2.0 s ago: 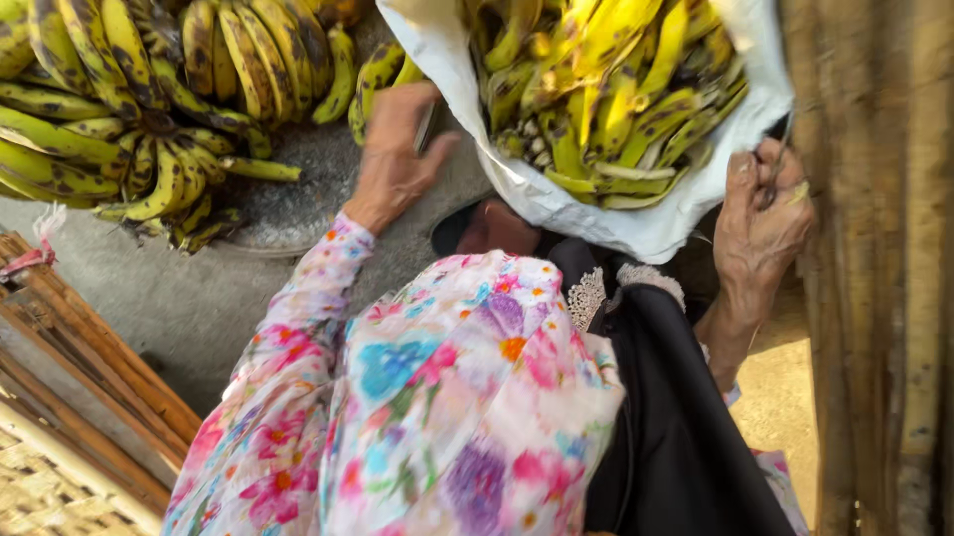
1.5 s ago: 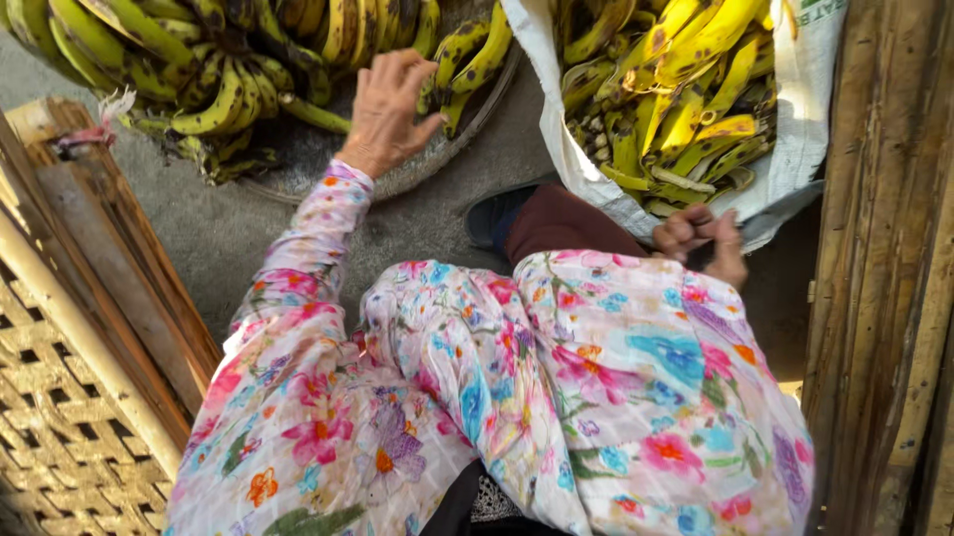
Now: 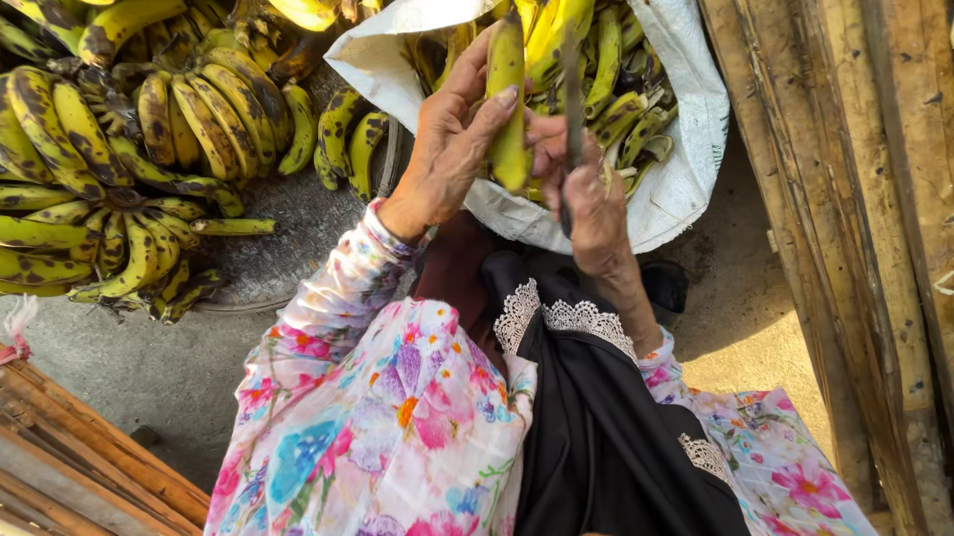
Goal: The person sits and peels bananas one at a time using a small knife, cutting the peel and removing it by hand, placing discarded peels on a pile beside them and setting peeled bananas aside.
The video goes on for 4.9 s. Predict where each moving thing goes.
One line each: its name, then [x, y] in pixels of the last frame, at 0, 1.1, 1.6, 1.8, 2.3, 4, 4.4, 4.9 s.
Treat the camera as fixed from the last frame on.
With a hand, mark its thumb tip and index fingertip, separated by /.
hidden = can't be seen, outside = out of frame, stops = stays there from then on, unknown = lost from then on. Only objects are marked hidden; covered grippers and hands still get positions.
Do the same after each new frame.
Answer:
small dark-handled knife: [572, 127] [575, 136] [685, 159] [680, 155] [616, 141] [530, 166] [520, 175] [510, 162]
spotted yellow-green banana: [507, 101] [544, 139] [418, 73] [443, 72] [543, 136] hidden [500, 115] [524, 145]
left hand: [516, 100]/[508, 25] [558, 161]/[547, 112] [379, 48]/[399, 50] [420, 54]/[423, 65] [562, 140]/[553, 87] unknown
right hand: [570, 170]/[553, 130] [574, 154]/[572, 125] [692, 170]/[667, 155] [632, 173]/[642, 135] [589, 157]/[585, 141] [562, 204]/[557, 174] [554, 210]/[554, 181] [549, 201]/[557, 178]

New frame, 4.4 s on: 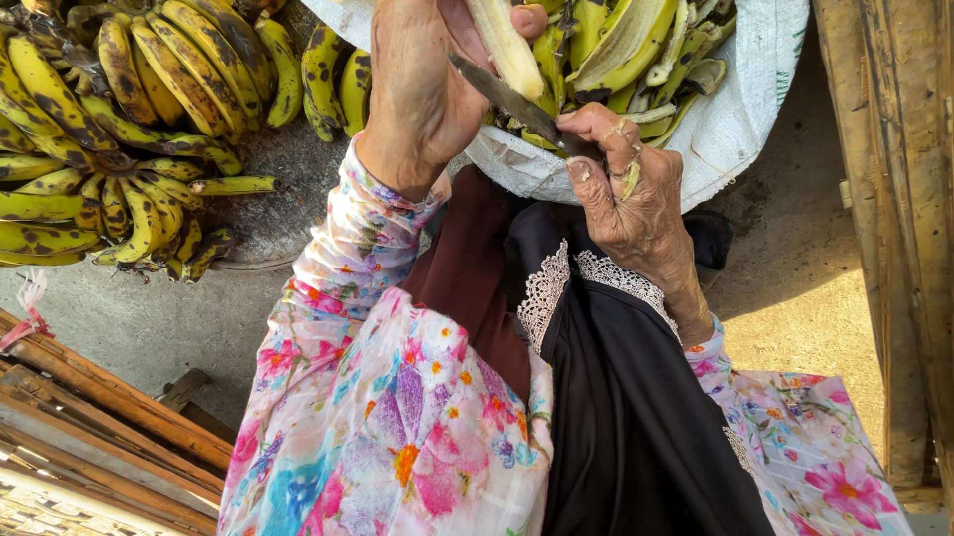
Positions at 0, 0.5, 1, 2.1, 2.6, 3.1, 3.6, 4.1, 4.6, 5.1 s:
small dark-handled knife: [529, 115] [517, 98] [532, 65] [595, 65] [694, 150] [832, 270] [601, 75] [605, 75] [595, 153] [794, 125]
spotted yellow-green banana: [502, 37] [532, 75] [557, 97] [664, 62] hidden hidden hidden hidden hidden hidden
spotted yellow-green banana: [317, 74] [317, 74] [317, 74] [317, 74] [317, 74] [268, 76] [474, 15] [501, 81] [514, 67] [544, 94]
left hand: outside outside/[528, 15] outside/[575, 46] [592, 52]/[665, 20] [342, 55]/[275, 1] [269, 36]/[242, 3] [508, 35]/outside [556, 76]/[504, 60] [480, 11]/[528, 24] [552, 139]/[569, 64]
right hand: [571, 156]/[571, 120] [565, 146]/[575, 116] [571, 125]/[587, 94] [608, 125]/[662, 61] unknown

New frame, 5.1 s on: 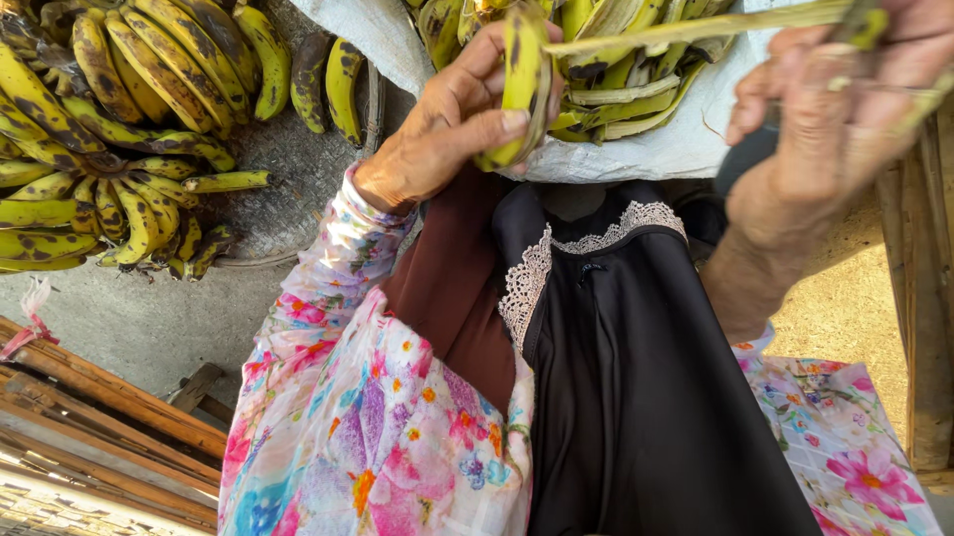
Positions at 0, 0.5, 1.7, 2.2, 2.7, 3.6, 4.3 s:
small dark-handled knife: [797, 104] [607, 124] [683, 80] [786, 76] [522, 86] [489, 80] [490, 46]
spotted yellow-green banana: [523, 82] [516, 61] [584, 63] [512, 52] [490, 22] [518, 81] [523, 99]
left hand: [534, 130]/[550, 47] [506, 44]/[537, 9] [584, 107]/[579, 30] outside outside outside/[486, 7] outside/[514, 32]
right hand: [803, 57]/[845, 21] [547, 129]/[578, 75] [638, 86]/[602, 90] [744, 56]/[704, 65] [567, 136]/[564, 100] [551, 131]/[577, 81] [540, 103]/[560, 62]

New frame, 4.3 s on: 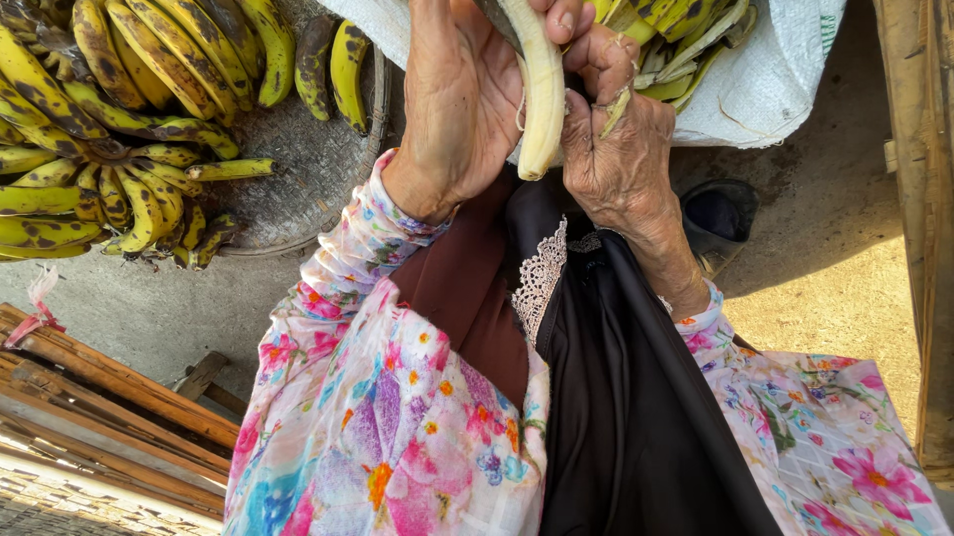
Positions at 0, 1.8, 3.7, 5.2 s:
small dark-handled knife: [507, 27] hidden [738, 81] [700, 41]
spotted yellow-green banana: [349, 73] [214, 32] outside [499, 62]
left hand: outside/[534, 11] outside outside outside

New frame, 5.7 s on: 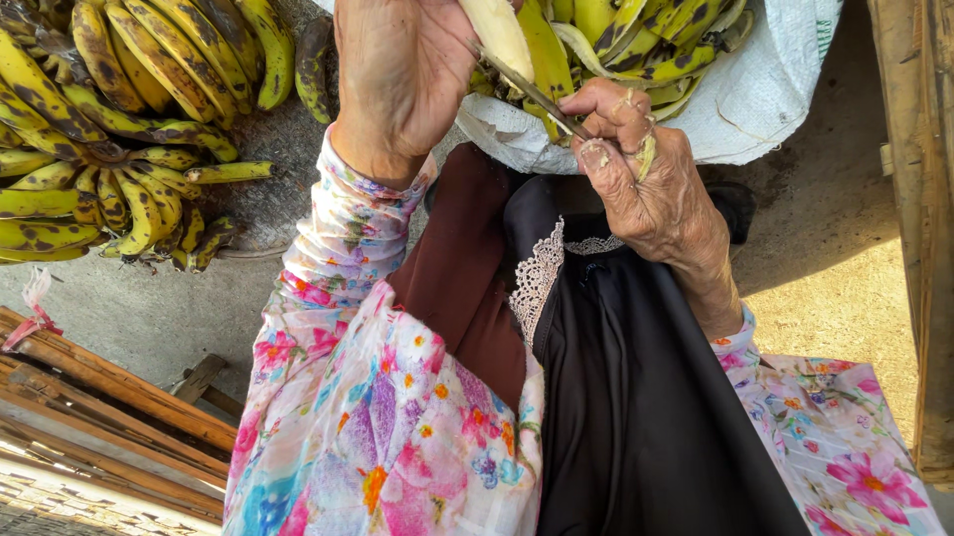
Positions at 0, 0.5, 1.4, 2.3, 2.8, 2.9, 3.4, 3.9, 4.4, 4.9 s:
small dark-handled knife: [540, 98] [516, 109] [507, 41] hidden hidden hidden hidden [537, 65] [609, 89] [657, 74]
spotted yellow-green banana: hidden hidden [544, 97] [613, 42] hidden hidden hidden hidden hidden hidden
dark overripe banana: [312, 69] [312, 69] [312, 69] [312, 69] [312, 69] [327, 49] [397, 50] [576, 38] [537, 92] [476, 27]
right hand: [586, 143]/[580, 106] [565, 149]/[574, 111] [560, 107]/[584, 74] [585, 108]/[624, 41] unknown

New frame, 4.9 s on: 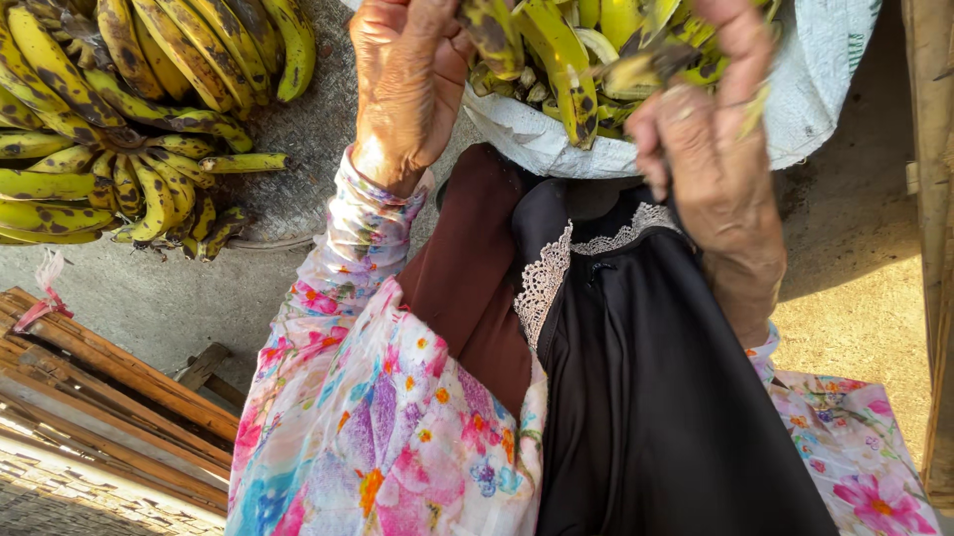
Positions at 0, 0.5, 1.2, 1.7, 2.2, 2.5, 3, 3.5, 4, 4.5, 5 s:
small dark-handled knife: [674, 82] [636, 97] [626, 131] [652, 82] [683, 66] [709, 71] [697, 88] [694, 107] [716, 100] [648, 79] [691, 106]
dark overripe banana: [489, 30] [524, 6] [563, 20] [593, 30] [611, 69] [603, 58] [603, 67] [589, 70] [547, 55] [611, 41] [505, 26]
left hand: outside outside [482, 3]/[460, 1] [539, 19]/outside [561, 62]/outside [592, 103]/[570, 4] [587, 108]/[574, 6] [568, 84]/[570, 2] [510, 41]/outside [446, 136]/outside outside
right hand: [678, 88]/[705, 16] [615, 118]/[623, 58] [622, 139]/[608, 93] [600, 91]/[622, 37] [616, 73]/[631, 74] [647, 76]/[649, 69] [609, 86]/[624, 78] [651, 66]/[660, 49] [666, 55]/[680, 40] [567, 68]/[586, 71] [656, 138]/[657, 73]

